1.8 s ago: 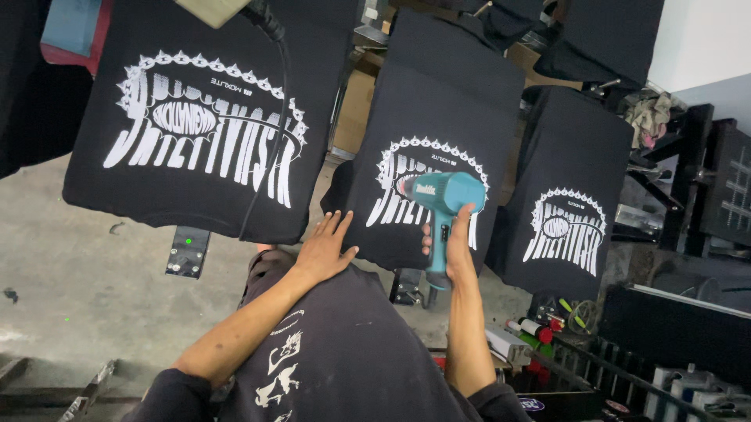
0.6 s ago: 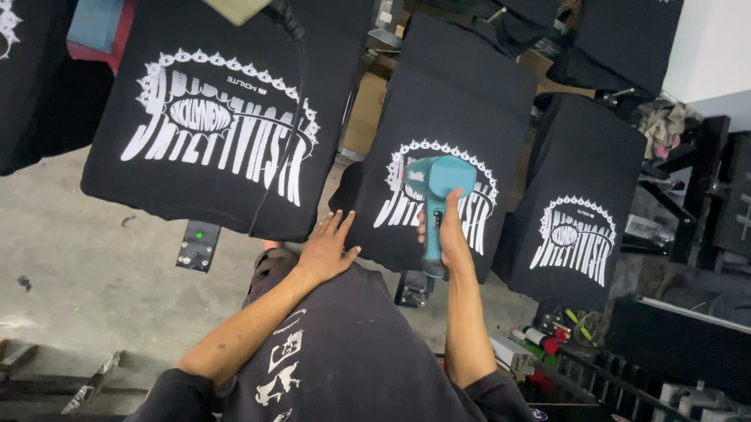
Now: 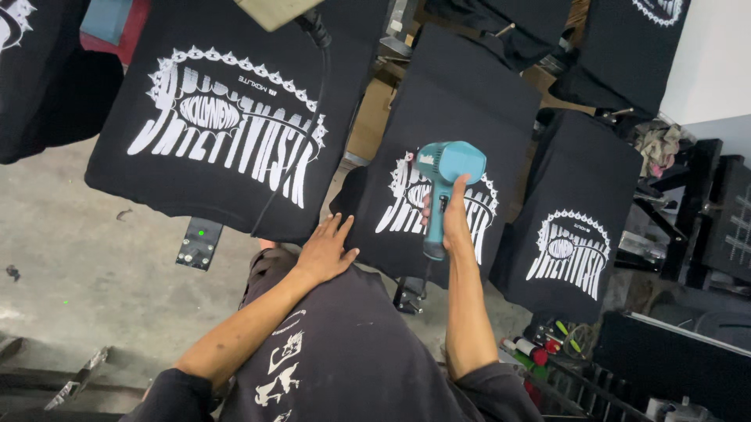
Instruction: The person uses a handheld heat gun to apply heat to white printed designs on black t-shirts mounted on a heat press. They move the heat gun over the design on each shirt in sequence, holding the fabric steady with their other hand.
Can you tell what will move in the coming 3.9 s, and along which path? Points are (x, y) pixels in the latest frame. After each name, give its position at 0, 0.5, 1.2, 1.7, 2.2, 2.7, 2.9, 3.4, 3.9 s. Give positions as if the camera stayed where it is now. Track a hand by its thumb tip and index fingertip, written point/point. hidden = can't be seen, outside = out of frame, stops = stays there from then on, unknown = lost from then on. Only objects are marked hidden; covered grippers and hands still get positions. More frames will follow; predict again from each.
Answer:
teal heat gun: (447, 176) (457, 192) (453, 197) (459, 190) (467, 189) (493, 197) (498, 211) (497, 245) (476, 253)
left hand: (357, 251)/(350, 218) (363, 250)/(359, 217) (364, 249)/(357, 215) (370, 259)/(371, 225) (373, 272)/(383, 236) (377, 271)/(387, 236) (377, 272)/(385, 241) (388, 266)/(394, 229) (400, 254)/(396, 210)
right hand: (469, 177)/(424, 199) (493, 189)/(438, 205) (480, 199)/(431, 221) (491, 185)/(439, 204) (492, 186)/(447, 204) (515, 196)/(468, 209) (527, 208)/(475, 223) (513, 244)/(474, 257) (505, 253)/(455, 271)

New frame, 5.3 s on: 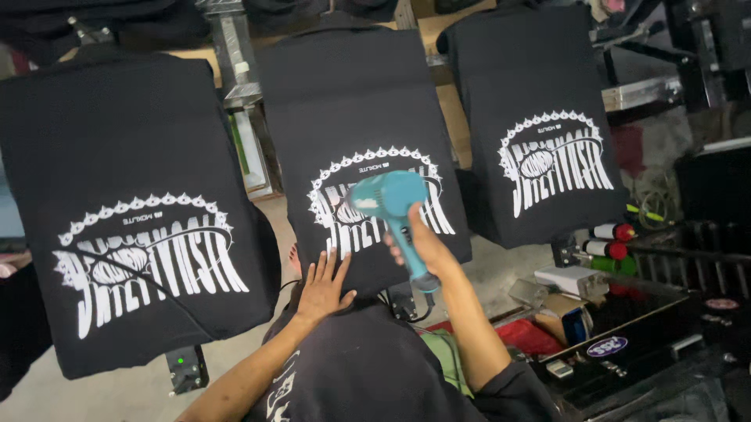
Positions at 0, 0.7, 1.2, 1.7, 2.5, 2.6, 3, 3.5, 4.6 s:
teal heat gun: (392, 206) (414, 174) (378, 181) (412, 173) (392, 178) (389, 179) (384, 180) (397, 175) (450, 170)
left hand: (355, 295)/(348, 254) (345, 289)/(328, 251) (341, 292)/(325, 252) (340, 295)/(327, 254) (340, 297)/(326, 255) (339, 297)/(325, 255) (338, 298)/(325, 256) (339, 298)/(325, 255) (346, 296)/(341, 252)
right hand: (415, 198)/(385, 231) (440, 165)/(402, 198) (404, 170)/(373, 204) (423, 167)/(400, 185) (414, 164)/(386, 196) (412, 165)/(384, 197) (404, 168)/(378, 197) (418, 164)/(390, 194) (480, 161)/(433, 186)

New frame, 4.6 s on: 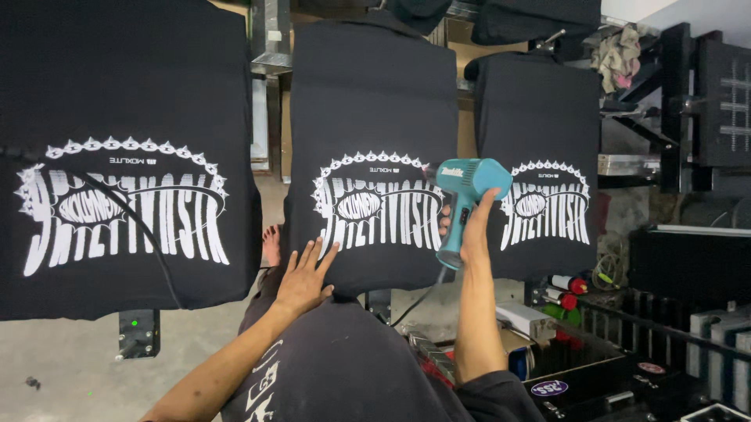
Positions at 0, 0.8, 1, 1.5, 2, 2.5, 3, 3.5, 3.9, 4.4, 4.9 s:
teal heat gun: (468, 190) (460, 188) (456, 186) (451, 181) (442, 181) (425, 179) (417, 178) (405, 177) (400, 175) (388, 178) (379, 178)
right hand: (500, 189)/(447, 202) (491, 185)/(439, 201) (489, 184)/(436, 200) (481, 179)/(431, 194) (474, 177)/(424, 196) (458, 173)/(410, 194) (449, 174)/(404, 195) (436, 170)/(392, 194) (424, 172)/(386, 196) (413, 173)/(375, 197) (402, 174)/(367, 200)

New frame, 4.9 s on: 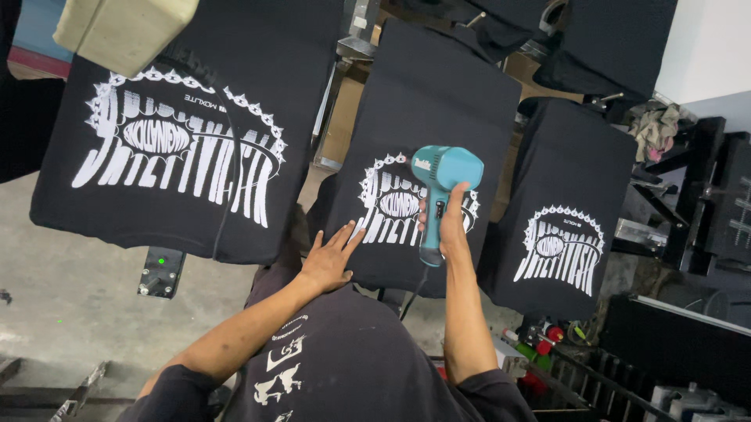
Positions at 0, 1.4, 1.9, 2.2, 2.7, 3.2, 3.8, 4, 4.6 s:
teal heat gun: (444, 182) (410, 188) (407, 190) (400, 196) (523, 237) (470, 284) (415, 262) (442, 314) outside
black power cord: (232, 173) (232, 173) (232, 173) (232, 173) (232, 173) (232, 173) (247, 180) (312, 221) (438, 302)
cream power socket box: (127, 32) (127, 32) (127, 32) (127, 32) (127, 32) (132, 10) outside (209, 42) (436, 148)
left hand: (349, 274)/(363, 230) (350, 273)/(364, 232) (355, 276)/(369, 243) (354, 278)/(369, 244) (353, 280)/(373, 240) (337, 263)/(331, 236) (256, 252)/(252, 237) (321, 292)/(315, 291) (433, 344)/(425, 354)
right hand: (469, 183)/(423, 199) (443, 182)/(396, 210) (435, 185)/(392, 215) (430, 189)/(386, 221) (545, 237)/(498, 244) (486, 290)/(452, 300) (431, 266)/(397, 272) (466, 334)/(414, 322) outside

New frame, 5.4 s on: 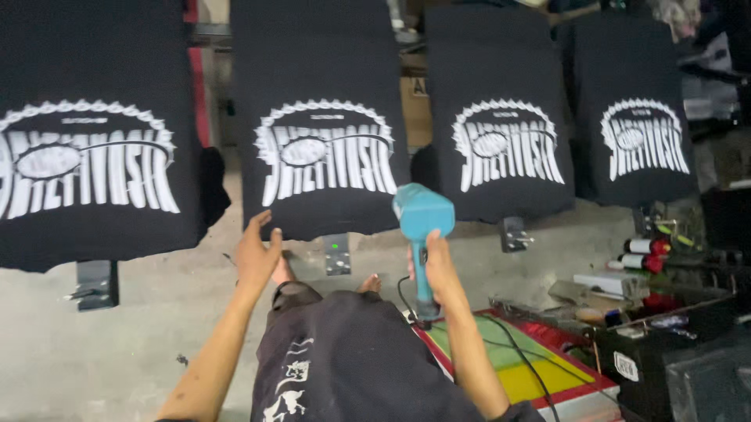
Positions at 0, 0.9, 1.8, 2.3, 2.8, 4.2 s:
teal heat gun: (422, 225) (466, 125) (423, 59) (416, 63) (421, 73) (445, 109)
left hand: (276, 234)/(268, 213) (323, 196)/(299, 172) (333, 215)/(303, 188) stops
right hand: (438, 227)/(409, 256) (488, 107)/(455, 146) (439, 35)/(413, 76) (433, 39)/(408, 81) (439, 48)/(415, 92) (457, 89)/(436, 130)

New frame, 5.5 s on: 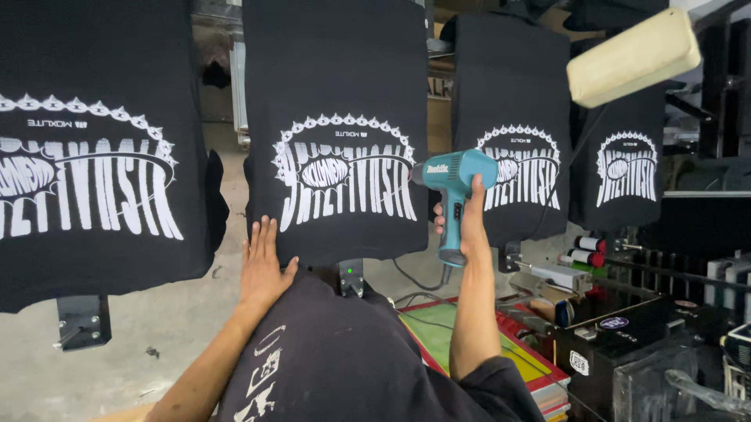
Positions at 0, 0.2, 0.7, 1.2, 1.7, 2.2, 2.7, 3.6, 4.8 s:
teal heat gun: (456, 184) (457, 175) (456, 148) (450, 153) (442, 181) (447, 225) (443, 238) (438, 163) (432, 233)
right hand: (483, 175)/(438, 194) (481, 165)/(436, 187) (478, 139)/(432, 154) (467, 142)/(427, 162) (463, 171)/(419, 199) (475, 216)/(427, 235) (469, 232)/(425, 257) (458, 155)/(416, 172) (459, 222)/(413, 255)

